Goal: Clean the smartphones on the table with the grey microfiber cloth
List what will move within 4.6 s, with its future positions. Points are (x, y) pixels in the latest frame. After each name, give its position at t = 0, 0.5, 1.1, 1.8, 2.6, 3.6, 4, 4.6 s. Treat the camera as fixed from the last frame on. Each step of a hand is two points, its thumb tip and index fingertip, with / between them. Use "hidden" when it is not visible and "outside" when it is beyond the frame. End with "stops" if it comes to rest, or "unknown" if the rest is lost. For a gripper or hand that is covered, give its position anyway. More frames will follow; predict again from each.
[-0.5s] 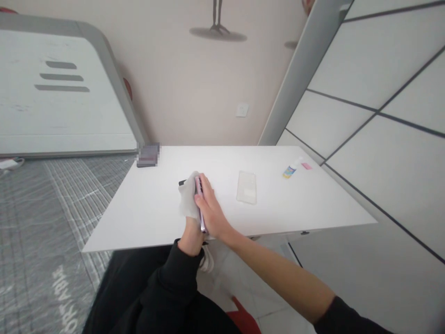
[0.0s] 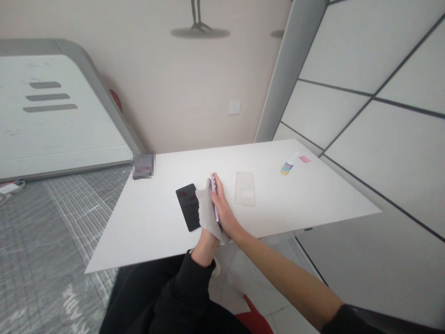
purple smartphone: (215, 199) (257, 179) (252, 188) (249, 196) (246, 196) (239, 198) (238, 189) (221, 196)
grey microfiber cloth: (208, 212) (214, 219) (223, 231) (226, 230) (230, 227) (230, 219) (216, 222) (213, 238)
clear phone case: (245, 188) (245, 188) (245, 188) (245, 188) (241, 202) (233, 207) (226, 193) (205, 206)
left hand: (247, 187)/(240, 177) (225, 191)/(232, 189) (246, 222)/(247, 209) (245, 224)/(244, 211) (243, 223)/(242, 208) (231, 212)/(231, 206) (220, 213)/(222, 206) (216, 214)/(220, 226)
right hand: (208, 189)/(212, 173) (261, 169)/(245, 166) (252, 183)/(250, 168) (246, 184)/(249, 179) (244, 183)/(246, 179) (242, 168)/(236, 173) (241, 158)/(234, 162) (228, 166)/(221, 169)

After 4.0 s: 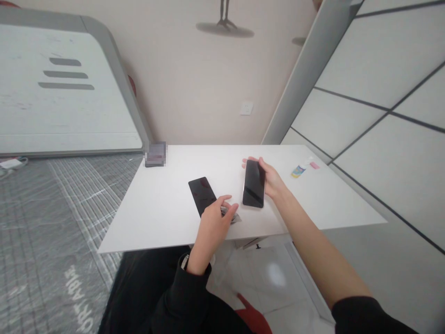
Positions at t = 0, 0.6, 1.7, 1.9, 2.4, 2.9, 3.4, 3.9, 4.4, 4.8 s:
purple smartphone: (254, 184) (242, 187) (229, 198) stops
grey microfiber cloth: (229, 214) (227, 228) (223, 204) (229, 197) (232, 192) (230, 196) (229, 201) (228, 189) (227, 197) (229, 189)
left hand: (235, 206)/(235, 200) (231, 206)/(233, 218) (220, 199)/(213, 179) (216, 198)/(208, 178) (237, 212)/(225, 193) (225, 213)/(219, 192) (227, 216)/(215, 182) (229, 214)/(214, 180) (230, 214)/(220, 182) (228, 212)/(216, 180)
right hand: (257, 155)/(250, 158) (247, 160)/(238, 164) (223, 201)/(219, 203) (244, 187)/(237, 192) (231, 203)/(226, 189) (230, 216)/(220, 198) (223, 226)/(214, 203) (225, 209)/(219, 189) (225, 197)/(216, 188) (222, 198)/(219, 181)

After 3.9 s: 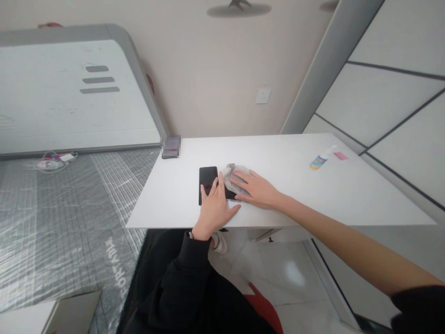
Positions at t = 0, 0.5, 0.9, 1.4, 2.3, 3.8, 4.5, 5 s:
grey microfiber cloth: (236, 179) (235, 187) (238, 179) (237, 180) (241, 182) (254, 175) (272, 204) (276, 172)
left hand: (237, 204)/(223, 170) (238, 204)/(229, 172) (236, 201)/(225, 170) (233, 199)/(220, 170) (232, 198)/(220, 171) (227, 200)/(221, 183) (263, 187)/(255, 198) (257, 187)/(259, 186)
right hand: (233, 198)/(228, 180) (234, 188)/(225, 178) (231, 188)/(229, 171) (235, 185)/(230, 173) (239, 192)/(233, 181) (259, 185)/(257, 178) (288, 174)/(279, 177) (299, 187)/(288, 189)

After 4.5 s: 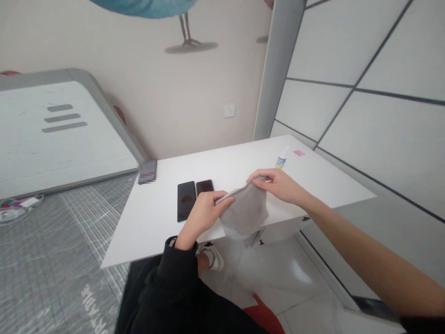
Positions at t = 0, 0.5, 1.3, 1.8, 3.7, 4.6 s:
grey microfiber cloth: (244, 210) (245, 179) (243, 188) (243, 188) (243, 188) (241, 173)
small spray bottle: (282, 159) (282, 159) (284, 158) (276, 177) (283, 161) (283, 161)
left hand: (233, 196)/(229, 208) (231, 196)/(233, 195) (240, 201)/(237, 181) (182, 188)/(178, 177) (187, 196)/(177, 184) (185, 189)/(193, 183)
right hand: (250, 180)/(245, 184) (266, 189)/(259, 192) (282, 156)/(290, 146) (274, 162)/(264, 154) (291, 162)/(305, 155) (245, 160)/(242, 167)

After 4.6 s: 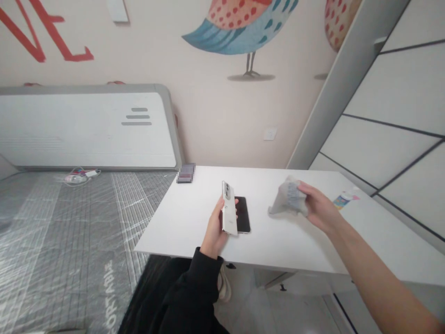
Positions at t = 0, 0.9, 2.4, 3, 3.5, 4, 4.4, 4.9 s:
white smartphone with black screen: (229, 208) (220, 209) hidden (231, 215) (222, 216) (228, 205) (236, 216) (237, 205)
grey microfiber cloth: (289, 199) (230, 218) (206, 226) (227, 202) (216, 209) (222, 231) (246, 214) (241, 214)
left hand: (225, 199)/(231, 194) (215, 202)/(226, 196) unknown
right hand: (295, 187)/(289, 193) (234, 215)/(232, 214) (203, 213)/(204, 190) (214, 202)/(217, 182) (214, 200)/(222, 183) (231, 206)/(224, 193) (245, 195)/(224, 187) (241, 196)/(225, 199)

